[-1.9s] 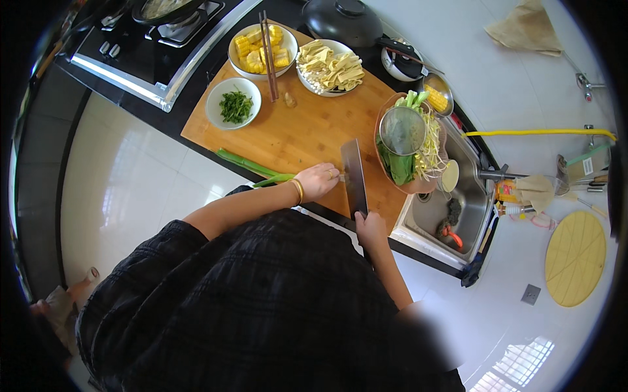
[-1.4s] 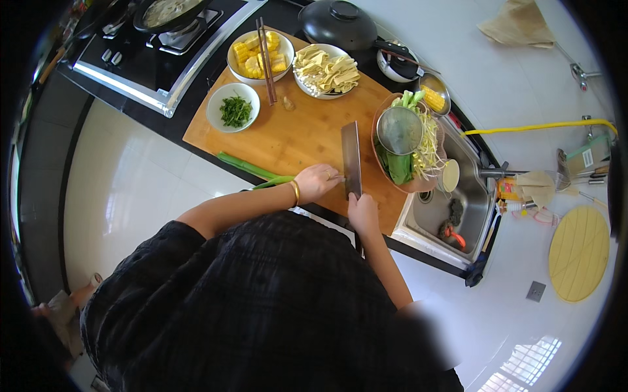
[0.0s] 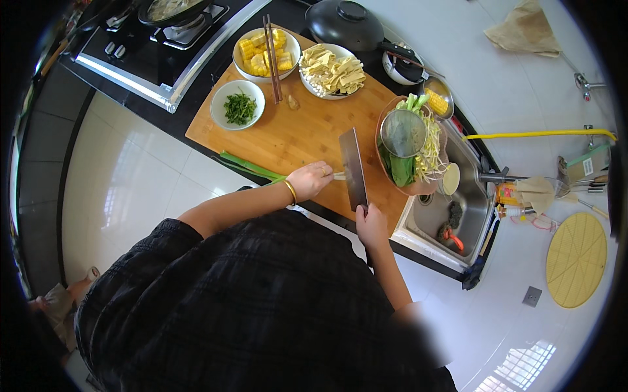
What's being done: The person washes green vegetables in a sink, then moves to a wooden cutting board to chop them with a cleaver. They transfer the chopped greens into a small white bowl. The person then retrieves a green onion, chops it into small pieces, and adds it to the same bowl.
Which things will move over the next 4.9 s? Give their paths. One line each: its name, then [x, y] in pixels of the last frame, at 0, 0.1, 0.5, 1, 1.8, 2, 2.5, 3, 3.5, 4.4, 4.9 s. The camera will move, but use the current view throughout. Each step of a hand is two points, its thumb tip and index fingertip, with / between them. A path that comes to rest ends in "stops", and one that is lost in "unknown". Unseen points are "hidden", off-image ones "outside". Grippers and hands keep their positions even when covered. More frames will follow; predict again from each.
steel cleaver: [354, 173] [353, 177] [348, 157] [350, 177] [347, 175] [348, 159] [346, 175] [356, 172] [349, 176] [347, 161] [344, 171]
right hand: [360, 205]/[363, 210] [358, 208]/[362, 212] [350, 188]/[354, 193] [355, 208]/[359, 213] [353, 206]/[356, 211] [348, 191]/[353, 199] [351, 206]/[355, 213] [358, 205]/[362, 212] [355, 207]/[359, 214] [349, 194]/[354, 201] [351, 203]/[356, 210]

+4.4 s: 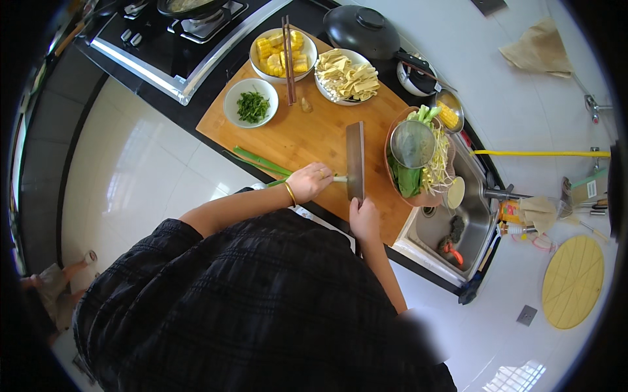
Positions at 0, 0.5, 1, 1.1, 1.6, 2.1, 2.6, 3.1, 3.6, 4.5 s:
steel cleaver: [355, 167] [351, 177] [353, 179] [353, 180] [352, 175] [357, 167] [347, 167] [348, 179] [351, 164] [356, 166]

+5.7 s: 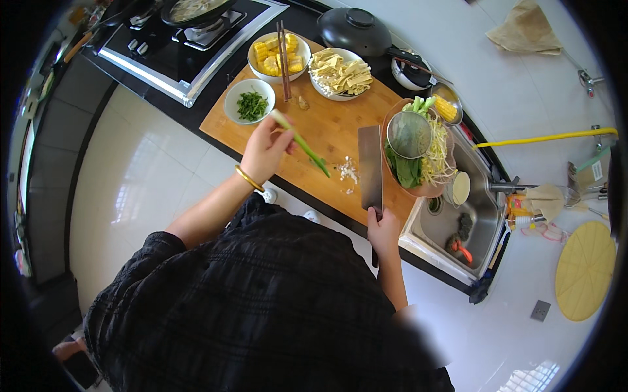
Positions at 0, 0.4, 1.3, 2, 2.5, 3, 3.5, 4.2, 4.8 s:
steel cleaver: [371, 173] [364, 173] [360, 176] [348, 180] [349, 167] [344, 170] [350, 157] [348, 158] [345, 160]
green onion stalk: [301, 143] [295, 167] [292, 149] [286, 157] stops
left hand: [293, 136]/[294, 127] [261, 152]/[264, 147] [317, 140]/[320, 134] [316, 172]/[318, 170] stops
right hand: [371, 209]/[373, 216] [366, 207]/[369, 213] [361, 208]/[363, 213] [355, 212]/[358, 220] [352, 198]/[355, 208] [351, 202]/[355, 211] [348, 188]/[352, 199] stops

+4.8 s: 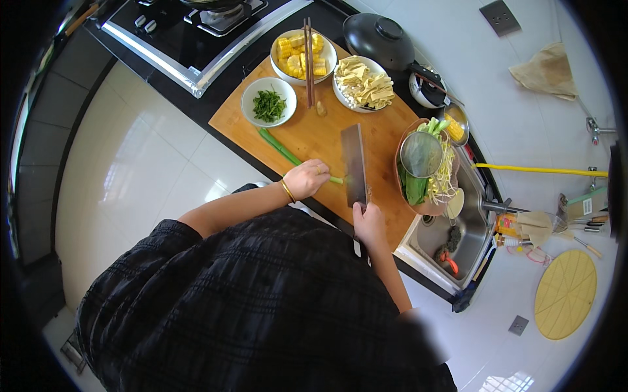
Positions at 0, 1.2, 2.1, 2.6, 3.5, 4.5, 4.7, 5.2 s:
steel cleaver: [354, 171] [372, 178] [368, 183] [385, 187] [368, 188] [359, 182] [353, 188] [353, 183]
green onion stalk: [297, 163] [300, 183] [303, 188] [327, 151] [298, 171] stops
left hand: [323, 181]/[328, 177] [339, 183]/[342, 176] [306, 210]/[312, 201] [326, 150]/[329, 145] [330, 185]/[334, 181] [326, 190]/[336, 183] stops
right hand: [355, 202]/[359, 211] [363, 207]/[361, 216] [369, 215]/[370, 222] [379, 219]/[379, 224] [368, 222]/[369, 229] [358, 215]/[358, 225] [353, 219]/[354, 227] [355, 214]/[357, 224]

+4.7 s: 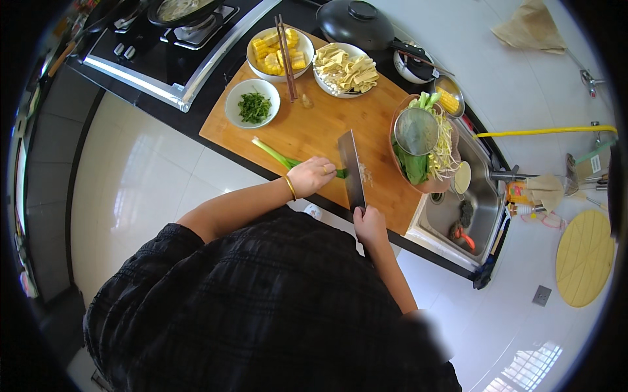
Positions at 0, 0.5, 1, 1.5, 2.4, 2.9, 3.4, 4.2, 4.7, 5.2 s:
steel cleaver: [352, 175] [352, 170] [349, 173] [356, 159] [350, 170] [353, 173] [383, 175] [354, 168] [347, 155] [344, 166]
left hand: [326, 181]/[334, 173] [326, 181]/[335, 173] [327, 183]/[335, 174] [324, 181]/[332, 173] [299, 176]/[305, 167] [301, 173]/[307, 166] [304, 172]/[310, 165] [319, 174]/[327, 168] stops
right hand: [356, 206]/[360, 215] [358, 201]/[362, 211] [355, 204]/[359, 214] [356, 191]/[359, 202] [381, 196]/[391, 200] [392, 187]/[399, 190] [415, 196]/[422, 199] [358, 202]/[365, 211] [348, 186]/[351, 195] [348, 197]/[353, 206]

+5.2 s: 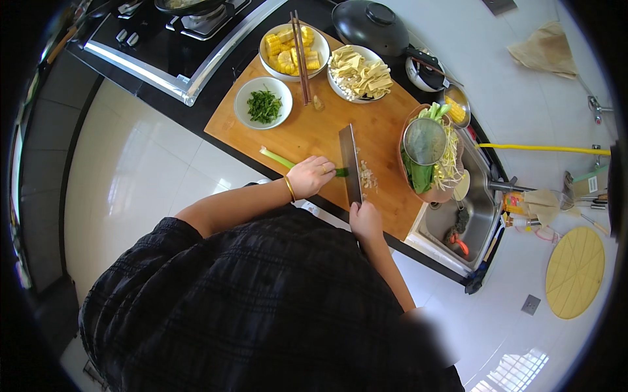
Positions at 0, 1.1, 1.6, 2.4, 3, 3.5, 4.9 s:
steel cleaver: [350, 171] [347, 169] [348, 163] [347, 164] [343, 162] [341, 164] [349, 149]
right hand: [353, 202]/[357, 210] [351, 201]/[355, 210] [352, 197]/[356, 207] [348, 197]/[354, 206] [346, 193]/[353, 202] [347, 199]/[352, 207] [347, 180]/[351, 192]

